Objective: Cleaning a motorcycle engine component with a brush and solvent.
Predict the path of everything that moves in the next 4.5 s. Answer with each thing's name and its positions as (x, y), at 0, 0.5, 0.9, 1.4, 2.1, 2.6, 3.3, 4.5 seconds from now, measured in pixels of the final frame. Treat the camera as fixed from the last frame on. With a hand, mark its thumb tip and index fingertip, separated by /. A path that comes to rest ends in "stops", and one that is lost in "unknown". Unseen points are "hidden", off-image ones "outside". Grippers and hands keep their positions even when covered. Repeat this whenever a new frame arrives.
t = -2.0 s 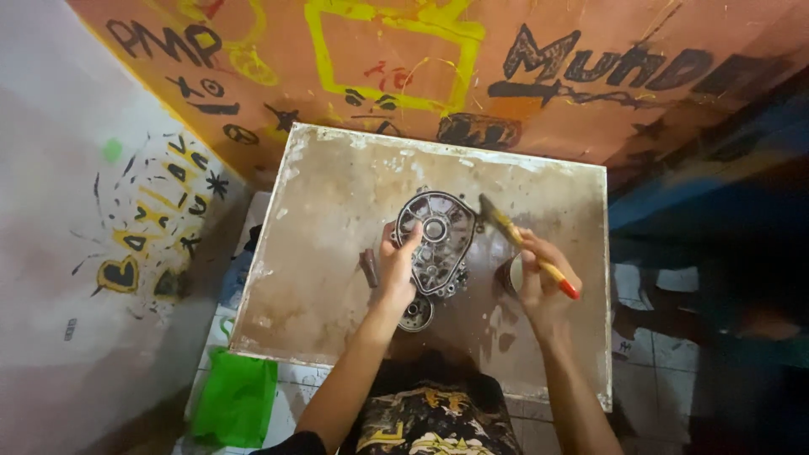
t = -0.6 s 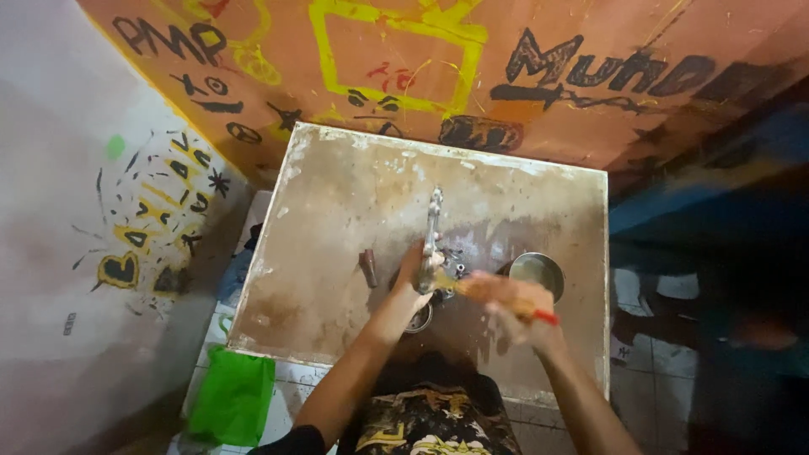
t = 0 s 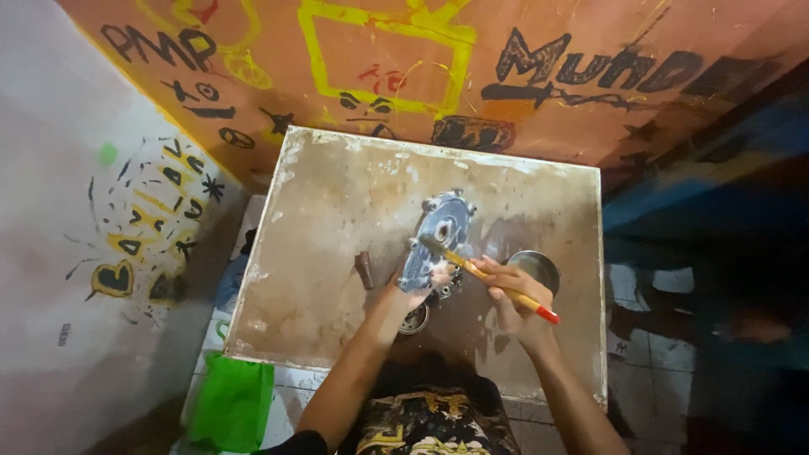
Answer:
wooden paintbrush with red tip: (490, 279) (465, 291) (467, 291) (470, 303) (510, 258) (516, 257) (494, 305) (473, 299)
left hand: (423, 241)/(448, 241) (390, 221)/(439, 211) (400, 225)/(438, 216) (398, 229)/(441, 212) (401, 226)/(444, 211) (397, 224)/(435, 209) (396, 221)/(435, 204) (398, 223)/(443, 211)
right hand: (493, 285)/(490, 280) (471, 298)/(469, 293) (471, 292)/(464, 279) (466, 303)/(460, 291) (498, 263)/(498, 257) (509, 263)/(508, 257) (489, 304)/(485, 297) (471, 297)/(471, 292)

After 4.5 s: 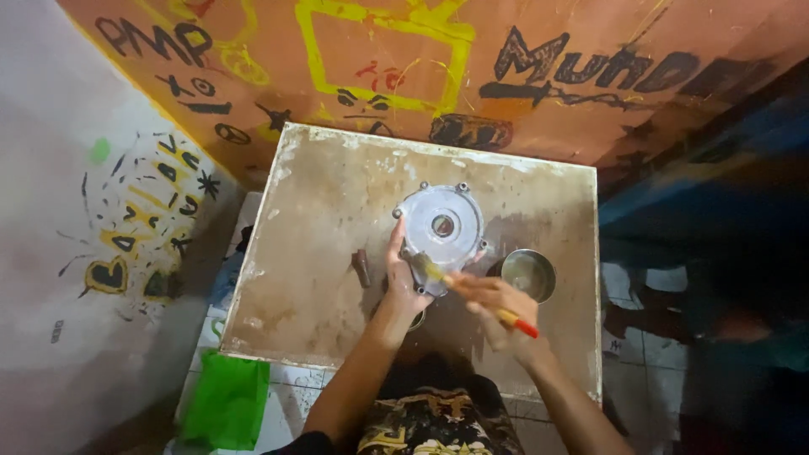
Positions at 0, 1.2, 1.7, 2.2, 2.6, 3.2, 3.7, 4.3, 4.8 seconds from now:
silver metal engine cover: (440, 236) (460, 256) (461, 255) (460, 253) (454, 251) (451, 250) (452, 244) (450, 248) (454, 251)
wooden paintbrush with red tip: (474, 297) (490, 299) (483, 304) (483, 303) (492, 282) (471, 315) (482, 301) (509, 266) (521, 252)
left hand: (399, 221)/(443, 208) (410, 230)/(470, 231) (412, 232)/(465, 228) (412, 234)/(463, 228) (405, 230)/(459, 225) (402, 234)/(457, 222) (400, 225)/(454, 216) stops
right hand: (472, 295)/(472, 290) (475, 302)/(473, 295) (474, 307)/(472, 298) (480, 308)/(477, 299) (485, 285)/(480, 285) (474, 315)/(465, 304) (486, 297)/(478, 294) (502, 273)/(497, 262) (516, 257)/(511, 251)

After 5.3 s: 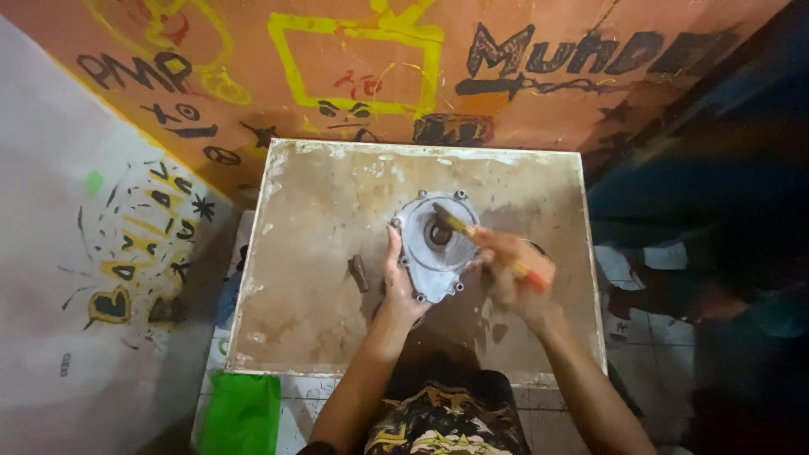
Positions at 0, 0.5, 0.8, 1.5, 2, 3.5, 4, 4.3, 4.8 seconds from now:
silver metal engine cover: (437, 244) (436, 240) (439, 244) (427, 238) (427, 244) (424, 243) (427, 241) (421, 237) (425, 243)
wooden paintbrush with red tip: (490, 246) (478, 261) (506, 231) (465, 298) (467, 284) (489, 239) (480, 248) (478, 251) (496, 237)
left hand: (386, 228)/(433, 211) (383, 224)/(437, 209) (386, 225)/(436, 206) (375, 224)/(433, 210) (375, 230)/(424, 215) (372, 226)/(419, 209) (378, 222)/(427, 210) (370, 221)/(421, 204) (381, 223)/(429, 212)
right hand: (482, 258)/(481, 248) (469, 272)/(466, 260) (506, 235)/(505, 228) (465, 295)/(456, 288) (465, 285)/(462, 282) (481, 247)/(476, 238) (473, 258)/(466, 250) (477, 258)/(472, 251) (490, 243)/(488, 234)

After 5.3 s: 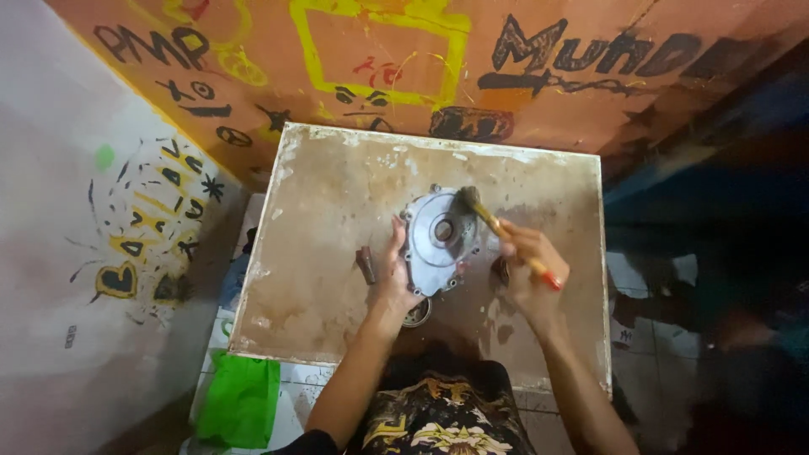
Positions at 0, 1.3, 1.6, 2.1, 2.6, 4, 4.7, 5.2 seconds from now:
silver metal engine cover: (440, 240) (450, 220) (444, 231) (439, 232) (435, 230) (443, 210) (432, 208) (430, 210)
wooden paintbrush with red tip: (509, 240) (526, 280) (562, 254) (543, 290) (552, 284) (485, 258) (487, 247) (505, 240)
left hand: (390, 217)/(439, 207) (439, 227)/(428, 207) (429, 232)/(429, 218) (407, 235)/(424, 225) (404, 235)/(425, 227) (411, 221)/(441, 214) (402, 220)/(429, 207) (401, 222)/(430, 215)
right hand: (506, 244)/(508, 241) (531, 279)/(529, 269) (566, 251)/(566, 248) (543, 278)/(547, 281) (554, 282)/(554, 281) (486, 267)/(483, 257) (488, 251)/(486, 241) (501, 247)/(500, 237)

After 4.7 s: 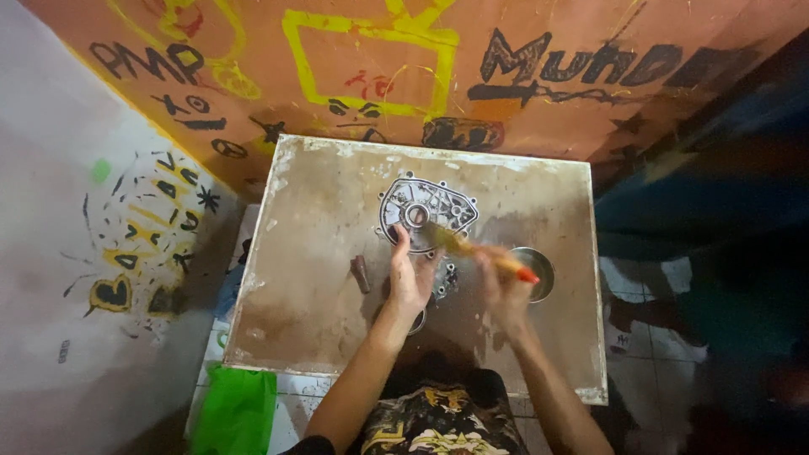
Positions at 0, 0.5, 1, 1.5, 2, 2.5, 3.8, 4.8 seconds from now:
silver metal engine cover: (426, 216) (425, 218) (426, 216) (424, 215) (429, 214) (439, 219) (457, 228) (453, 232)
wooden paintbrush with red tip: (480, 254) (498, 247) (501, 246) (501, 242) (500, 240) (489, 242) (457, 256) (480, 227)
left hand: (396, 228)/(423, 215) (395, 229)/(425, 223) (397, 229)/(426, 215) (397, 226)/(427, 214) (401, 225)/(428, 211) (389, 227)/(432, 216) (403, 228)/(438, 227) (402, 226)/(445, 222)
right hand: (482, 258)/(479, 248) (495, 254)/(493, 244) (499, 249)/(498, 241) (494, 245)/(496, 237) (490, 244)/(490, 234) (476, 244)/(475, 235) (461, 262)/(462, 253) (477, 236)/(476, 226)

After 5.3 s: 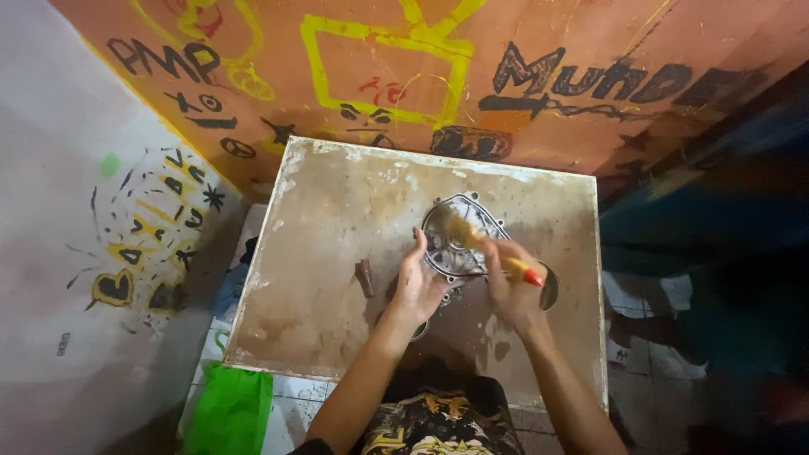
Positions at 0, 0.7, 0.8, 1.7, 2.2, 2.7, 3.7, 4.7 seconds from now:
silver metal engine cover: (464, 239) (464, 238) (464, 238) (464, 241) (457, 242) (453, 240) (452, 227) (440, 224)
wooden paintbrush with red tip: (492, 250) (494, 249) (497, 248) (465, 272) (463, 267) (483, 254) (520, 255) (479, 283)
left hand: (412, 231)/(452, 230) (414, 229)/(454, 228) (416, 230)/(455, 229) (412, 236)/(443, 235) (408, 242)/(440, 238) (406, 235)/(439, 231) (397, 228)/(437, 220) (392, 234)/(435, 231)
right hand: (487, 248)/(483, 244) (493, 248)/(490, 240) (491, 250)/(488, 242) (472, 274)/(470, 266) (471, 273)/(466, 265) (480, 255)/(479, 245) (518, 252)/(517, 248) (476, 286)/(477, 279)

